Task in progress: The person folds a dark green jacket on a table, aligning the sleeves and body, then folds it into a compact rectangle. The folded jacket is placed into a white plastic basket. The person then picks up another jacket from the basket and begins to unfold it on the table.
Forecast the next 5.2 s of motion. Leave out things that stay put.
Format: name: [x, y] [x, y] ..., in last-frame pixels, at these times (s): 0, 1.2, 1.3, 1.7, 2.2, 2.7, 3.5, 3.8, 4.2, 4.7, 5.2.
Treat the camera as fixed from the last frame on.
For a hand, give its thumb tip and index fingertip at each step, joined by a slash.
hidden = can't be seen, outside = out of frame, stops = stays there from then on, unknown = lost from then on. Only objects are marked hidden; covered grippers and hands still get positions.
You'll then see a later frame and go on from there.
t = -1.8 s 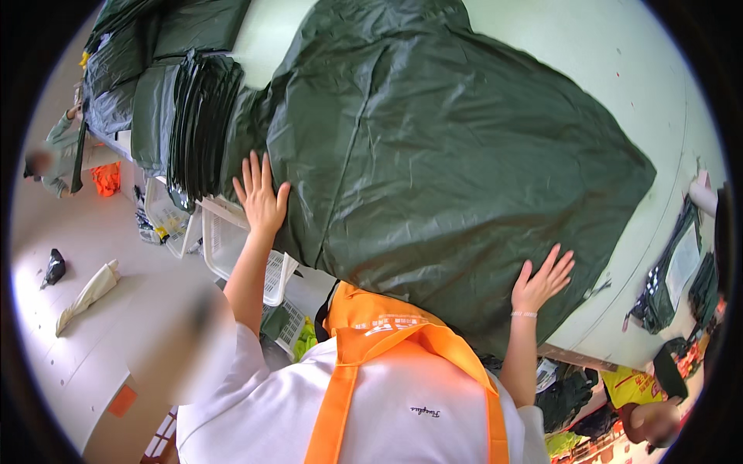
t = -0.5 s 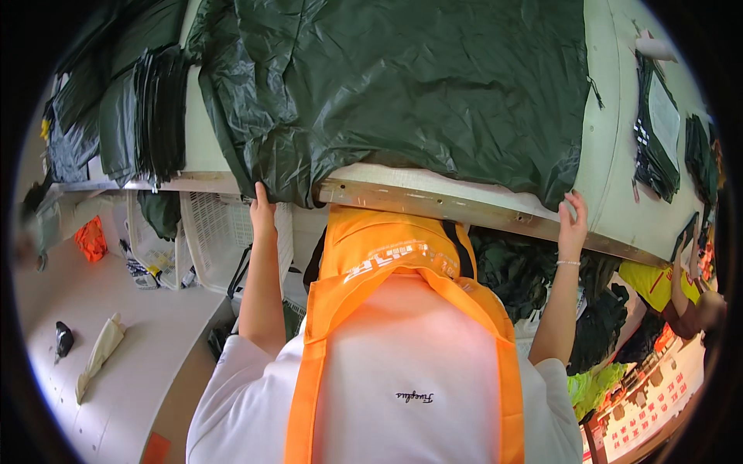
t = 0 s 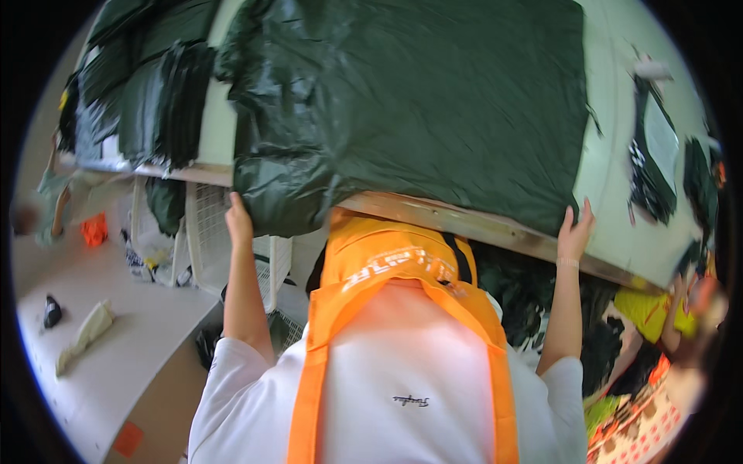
dark green jacket: [406, 104] [415, 59] [416, 58] [404, 81] [376, 85] [383, 80] [429, 71] [413, 65] [414, 54] [422, 45] [405, 107]
left hand: [233, 191]/[248, 205] [256, 101]/[245, 87] [252, 105]/[246, 98] [243, 133]/[232, 132] [241, 138]/[240, 134] [247, 128]/[239, 127] [375, 102]/[368, 63] [329, 115]/[319, 74] [313, 5]/outside outside [282, 144]/[266, 124]
right hand: [572, 209]/[586, 199] [606, 171]/[596, 169] [593, 172]/[589, 172] [575, 178]/[580, 184] [312, 175]/[323, 178] [558, 136]/[557, 136] [590, 156]/[598, 153] [522, 141]/[527, 113] [543, 33]/[527, 4] [579, 66]/[569, 29] [533, 193]/[531, 155]

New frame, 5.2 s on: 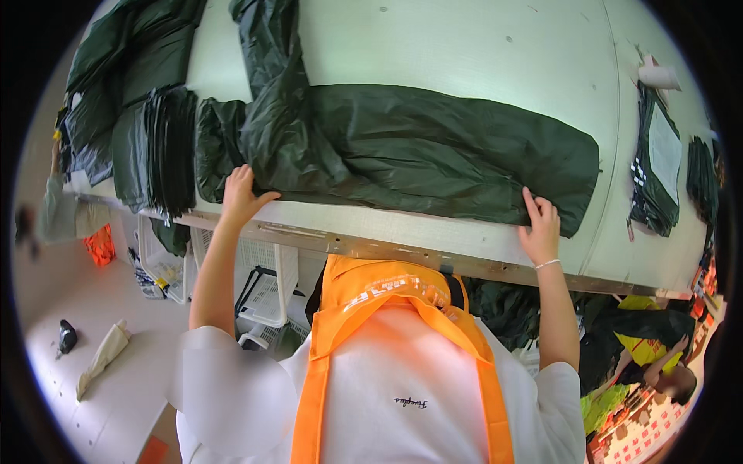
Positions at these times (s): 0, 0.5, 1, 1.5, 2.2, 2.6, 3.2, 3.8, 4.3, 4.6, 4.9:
dark green jacket: [395, 151] [369, 157] [331, 159] [369, 164] [434, 148] [439, 145] [427, 142] [368, 129] [363, 133] stops
left hand: [276, 194]/[257, 175] [323, 217]/[303, 195] [307, 213]/[289, 204] [247, 116]/[241, 97] [357, 132]/[322, 93] [346, 117]/[323, 80] [506, 185]/[512, 143] [422, 111]/[437, 118] [408, 127]/[421, 132] [407, 132]/[421, 135] [395, 132]/[408, 134]
right hand: [527, 226]/[527, 190] [339, 11]/[329, 5] unknown

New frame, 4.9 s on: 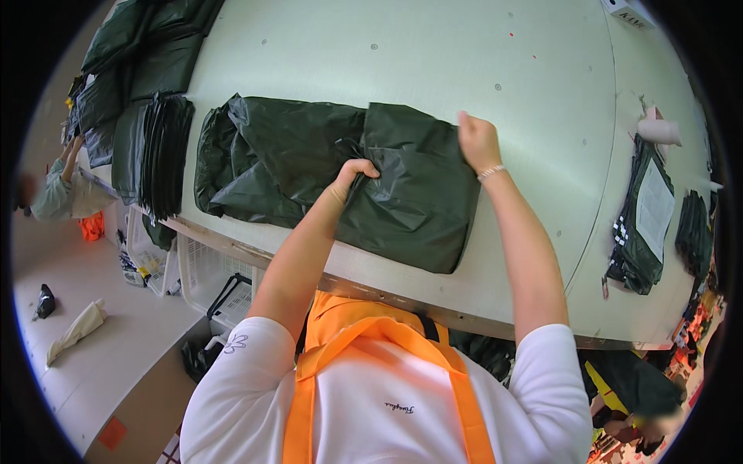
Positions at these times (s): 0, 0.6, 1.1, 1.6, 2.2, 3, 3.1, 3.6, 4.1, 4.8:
dark green jacket: [337, 172] [324, 170] [312, 167] [294, 164] [286, 166] [257, 164] [260, 164] [261, 162] [233, 163] [380, 162]
folded dark green pants: [166, 67] [166, 67] [166, 67] [166, 67] [179, 58] [363, 181] [363, 182] [357, 178] [349, 174] hidden
left hand: [369, 171]/[383, 174] [380, 158]/[368, 148] [291, 157]/[275, 136] [338, 219]/[357, 148] [341, 220]/[357, 158] [264, 127]/[249, 96] [262, 134]/[245, 105] [216, 184]/[189, 182] [181, 180]/[181, 166] [364, 242]/[371, 235]
right hand: [457, 116]/[457, 134] [403, 176]/[408, 141] [382, 180]/[381, 145] [263, 56]/[269, 67] [202, 43]/[204, 41] [441, 208]/[461, 199] [441, 207]/[470, 195] unknown

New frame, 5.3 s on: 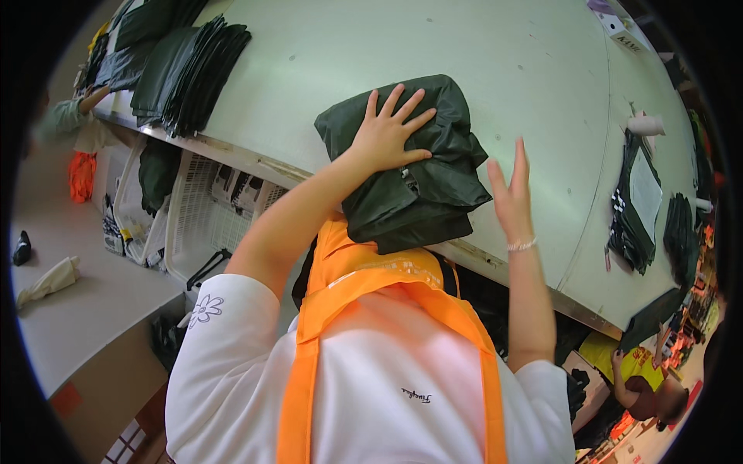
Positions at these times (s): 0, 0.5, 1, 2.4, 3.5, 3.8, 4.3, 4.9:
dark green jacket: [406, 162] [411, 164] [425, 177] [408, 154] [375, 92] [418, 85] [450, 162] [345, 136]
dark green zippered pouch: [165, 72] [165, 72] [165, 72] [165, 72] [179, 66] [248, 59] [323, 82] [324, 62]
left hand: [431, 151]/[436, 108] [390, 192]/[339, 169] [387, 204]/[375, 193] [369, 195]/[345, 164] [214, 72]/[201, 65] [304, 100]/[296, 79] [346, 119]/[344, 114] [268, 106]/[275, 87]
right hand: [481, 161]/[498, 139] [450, 151]/[494, 132] [448, 196]/[492, 176] [410, 194]/[413, 160] [340, 124]/[362, 102] [371, 109]/[394, 98] [413, 213]/[454, 175] [340, 168]/[361, 129]

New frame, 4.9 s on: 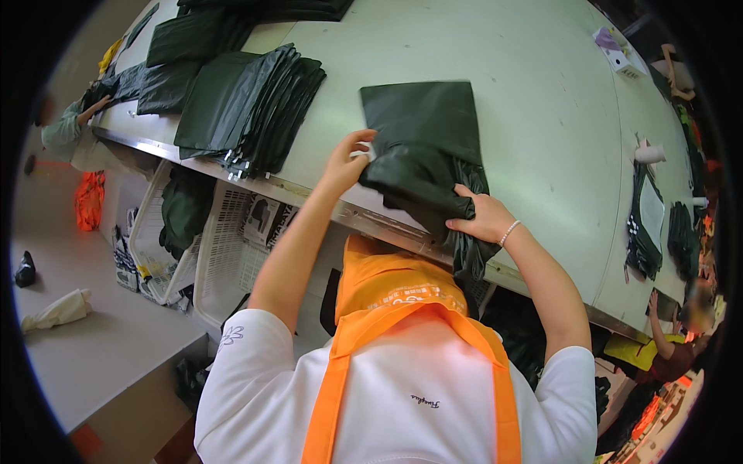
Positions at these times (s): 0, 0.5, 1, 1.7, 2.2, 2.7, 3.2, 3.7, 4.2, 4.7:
dark green jacket: [430, 191] [447, 177] [466, 228] [472, 208] [471, 191] [433, 174] [434, 174] [447, 178] stops
dark green zippered pouch: [421, 122] [447, 106] [455, 129] [516, 130] [499, 120] [465, 121] [473, 122] [475, 123] [475, 125] [479, 127]
left hand: [365, 161]/[370, 141] [389, 161]/[394, 168] [477, 197]/[461, 176] [427, 201]/[426, 154] [436, 199]/[441, 180] [424, 195]/[423, 184] [428, 199]/[430, 189] stops
right hand: [450, 227]/[458, 189] [458, 207]/[467, 183] [457, 205]/[472, 196] [483, 177]/[500, 166] [489, 137]/[502, 130] [463, 183]/[474, 168] [453, 162]/[464, 155] [475, 175]/[482, 154] [449, 162]/[467, 160] [461, 189]/[465, 176]

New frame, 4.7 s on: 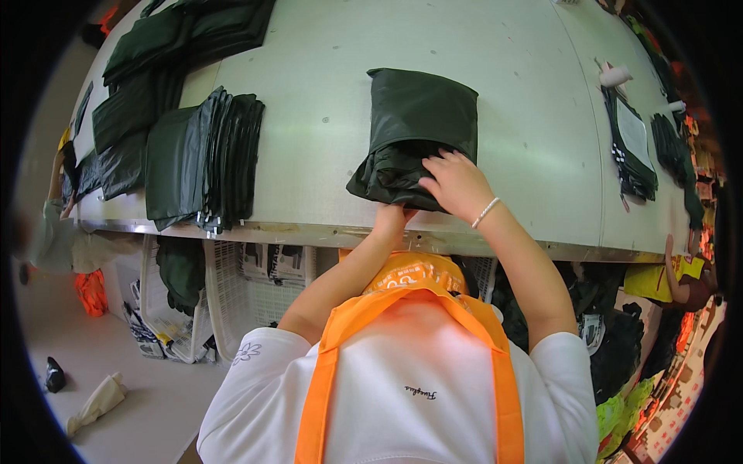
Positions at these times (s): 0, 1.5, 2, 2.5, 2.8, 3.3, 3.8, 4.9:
dark green jacket: [406, 169] [479, 119] [487, 148] hidden hidden hidden hidden hidden
dark green zippered pouch: [423, 114] [447, 99] [443, 107] [447, 123] [445, 125] [463, 150] [451, 179] [441, 192]
left hand: [404, 191]/[404, 180] [466, 144]/[499, 119] [452, 157]/[475, 148] [469, 170]/[480, 162] [471, 167]/[483, 162] [484, 200]/[508, 178] [496, 187]/[506, 167] [475, 143]/[474, 144]
right hand: [426, 180]/[426, 165] [495, 172]/[503, 153] [474, 177]/[477, 176] [442, 211]/[440, 205] [445, 203]/[446, 205] [484, 223]/[485, 224] [516, 184]/[517, 177] [484, 147]/[481, 148]

